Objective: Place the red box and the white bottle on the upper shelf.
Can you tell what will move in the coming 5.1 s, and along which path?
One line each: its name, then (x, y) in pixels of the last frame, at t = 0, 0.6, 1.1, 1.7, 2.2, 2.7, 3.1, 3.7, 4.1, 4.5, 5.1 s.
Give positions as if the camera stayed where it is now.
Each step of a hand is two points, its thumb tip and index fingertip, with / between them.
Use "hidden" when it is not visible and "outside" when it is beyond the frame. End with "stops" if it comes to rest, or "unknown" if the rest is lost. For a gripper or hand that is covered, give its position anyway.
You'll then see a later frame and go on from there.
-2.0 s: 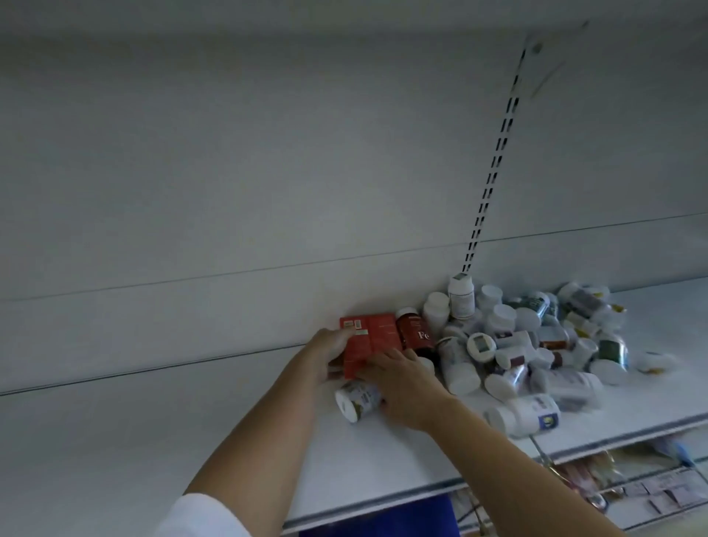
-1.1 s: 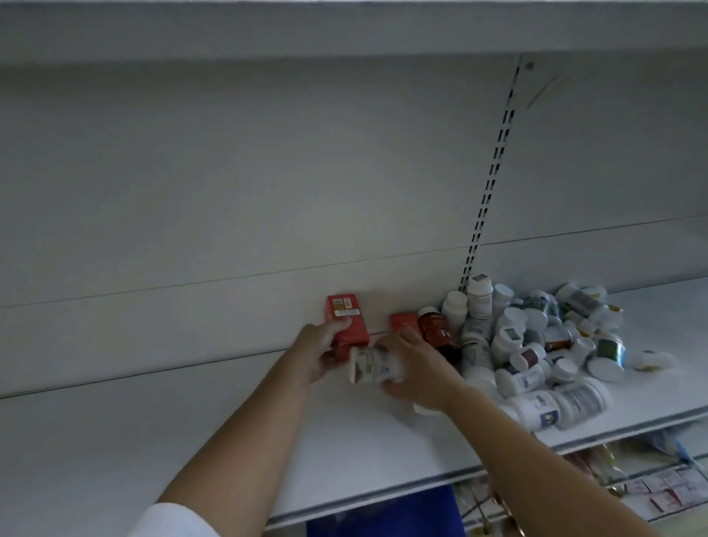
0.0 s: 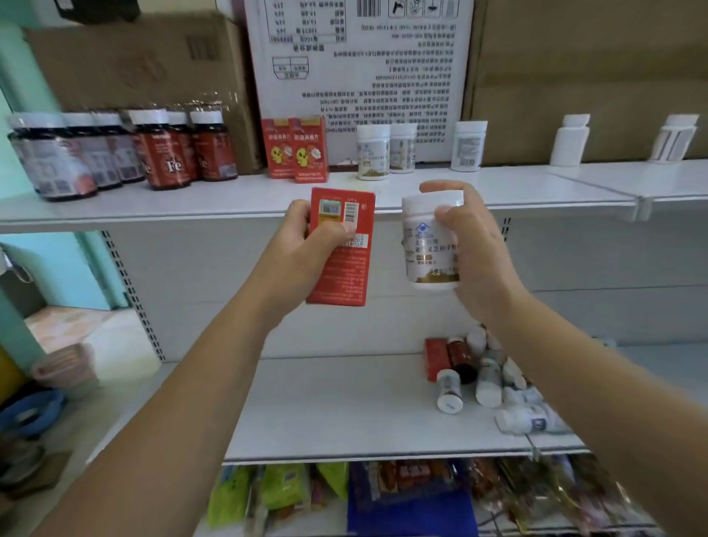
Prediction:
red carton box: (341, 246) (328, 164) (337, 162) (286, 148) (261, 152) (275, 152) stops
white bottle with gold-trimmed label: (431, 239) (417, 160) (409, 151) (404, 147) stops
left hand: (352, 225)/(347, 210) (335, 156)/(326, 122) (338, 154)/(338, 116) (290, 140)/(293, 95) (266, 147)/(268, 122) (277, 159)/(263, 111) (264, 175)/(254, 166) (265, 215)/(269, 193) (333, 356)/(331, 333) (388, 365)/(382, 356) (441, 352)/(427, 359)
right hand: (436, 217)/(418, 191) (412, 154)/(413, 131) (404, 147)/(409, 122) (350, 166)/(350, 164) (314, 192)/(308, 186) (313, 192)/(307, 186) (313, 191)/(310, 186) (406, 222)/(402, 208) (490, 360)/(486, 341) (462, 395)/(469, 385) (439, 384)/(457, 379)

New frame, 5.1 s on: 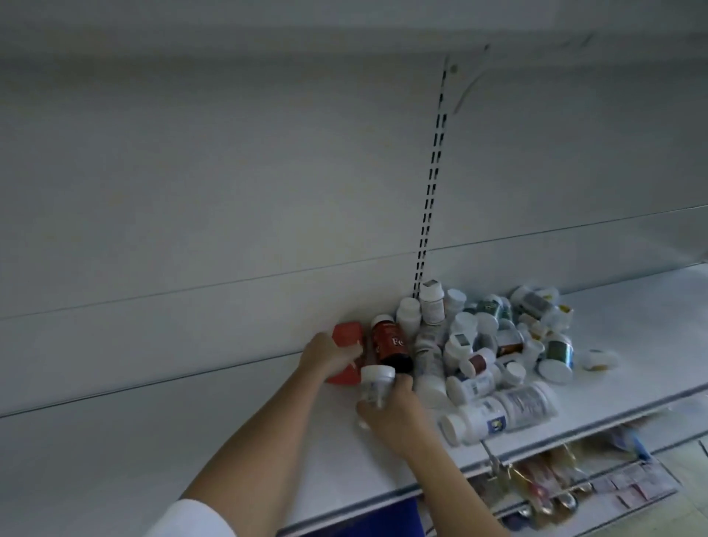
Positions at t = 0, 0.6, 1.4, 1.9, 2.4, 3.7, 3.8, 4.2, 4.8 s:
red carton box: (347, 352) (219, 369) hidden outside outside outside outside stops
white bottle with gold-trimmed label: (376, 390) (341, 356) hidden outside outside outside stops
left hand: (363, 345)/(346, 355) (186, 396)/(169, 349) unknown
right hand: (362, 400)/(387, 384) (329, 365)/(315, 345) unknown

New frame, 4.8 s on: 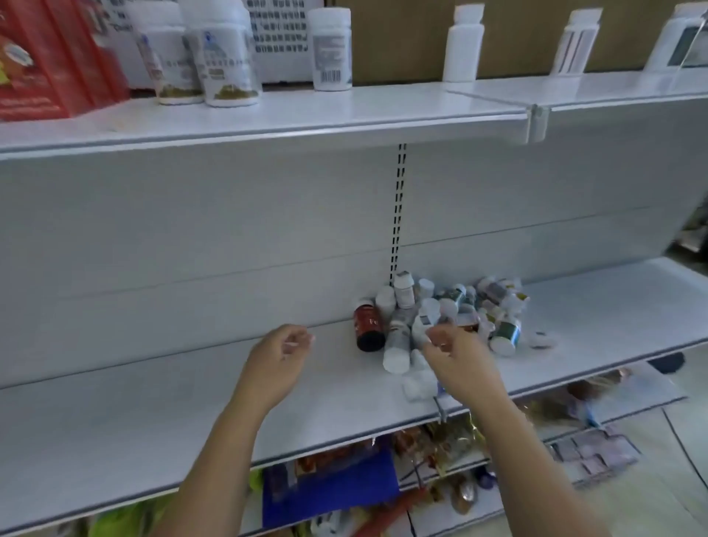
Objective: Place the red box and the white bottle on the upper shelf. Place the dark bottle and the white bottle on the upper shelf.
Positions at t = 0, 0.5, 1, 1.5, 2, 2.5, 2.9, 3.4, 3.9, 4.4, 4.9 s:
dark Fe bottle with red label: (368, 326) (366, 325) (330, 330) (297, 334) outside (289, 26) (325, 30) (326, 31) outside outside outside
white bottle with black lettering: (397, 348) (396, 325) (378, 295) (402, 294) (318, 28) (391, 46) (389, 49) (374, 52) stops
left hand: (312, 339)/(313, 337) (372, 311)/(355, 322) (340, 327)/(337, 329) (313, 317)/(302, 290) outside (317, 30)/outside (350, 37)/outside (345, 41)/outside outside outside outside
right hand: (423, 342)/(424, 338) (379, 346)/(395, 325) (381, 293)/(387, 291) (399, 228)/(367, 245) outside (376, 37)/outside (382, 56)/(380, 8) (373, 60)/(381, 1) (338, 70)/(310, 58) outside outside

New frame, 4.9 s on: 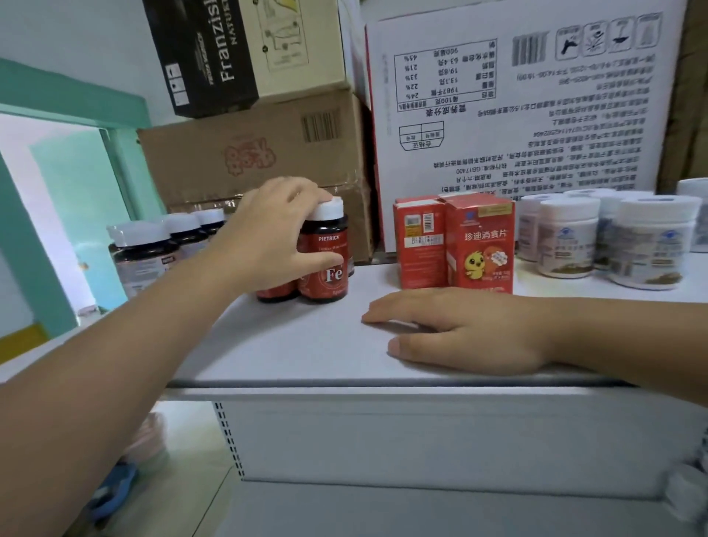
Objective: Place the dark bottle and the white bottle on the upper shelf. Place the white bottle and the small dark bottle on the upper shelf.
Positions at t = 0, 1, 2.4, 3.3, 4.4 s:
dark Fe bottle with red label: (323, 251) (361, 262) hidden hidden hidden
white bottle with blue label: (686, 493) (686, 493) (692, 493) outside outside
left hand: (340, 254)/(331, 194) (391, 347)/(382, 311) outside/(662, 478) outside outside
right hand: (385, 339)/(359, 309) outside/(650, 341) outside outside outside

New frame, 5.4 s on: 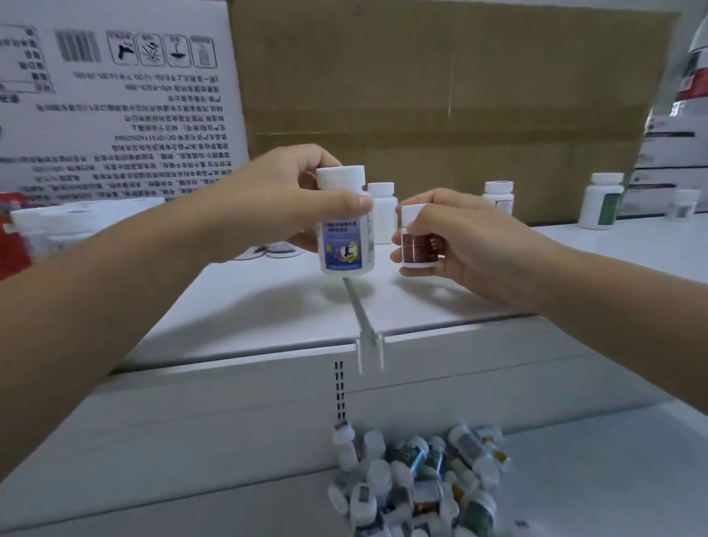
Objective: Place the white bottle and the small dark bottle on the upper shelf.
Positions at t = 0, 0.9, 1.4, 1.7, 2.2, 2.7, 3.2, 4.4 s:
white bottle with blue label: (344, 220) (423, 217) (413, 213) stops
small bottle with maroon label: (418, 236) (498, 229) (496, 230) (498, 229) (494, 229) (500, 229) (627, 228) outside
left hand: (370, 200)/(355, 189) (446, 208)/(428, 190) (433, 203)/(417, 189) (425, 188)/(408, 183) (392, 186)/(394, 182) (407, 185)/(410, 173) (594, 259)/(571, 242) outside
right hand: (402, 226)/(390, 216) (488, 229)/(483, 220) (487, 229)/(480, 221) (487, 227)/(480, 221) (485, 229)/(479, 222) (490, 229)/(483, 222) (623, 227)/(607, 219) outside/(704, 197)

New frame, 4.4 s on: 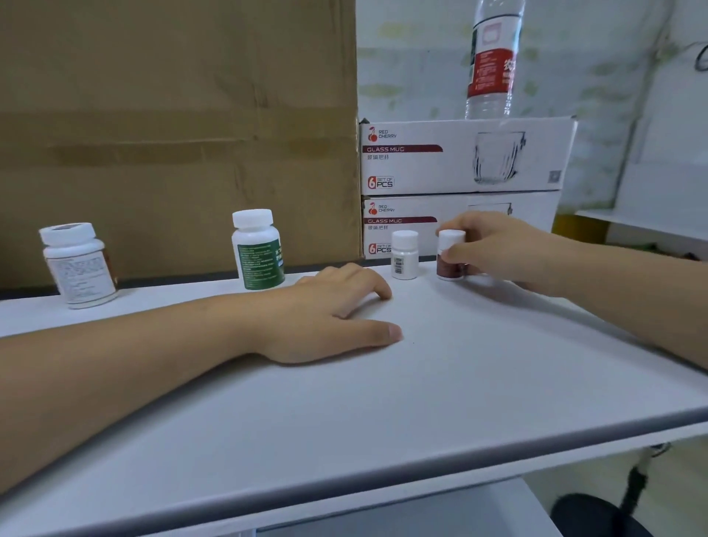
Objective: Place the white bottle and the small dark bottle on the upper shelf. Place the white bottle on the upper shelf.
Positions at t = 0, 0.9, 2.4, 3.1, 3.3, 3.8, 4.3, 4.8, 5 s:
small bottle with maroon label: (450, 255) (551, 247) hidden hidden hidden hidden hidden hidden hidden
left hand: (405, 328)/(397, 300) (526, 316)/(512, 301) unknown
right hand: (441, 257)/(432, 242) (543, 262)/(530, 230) outside outside outside outside outside unknown

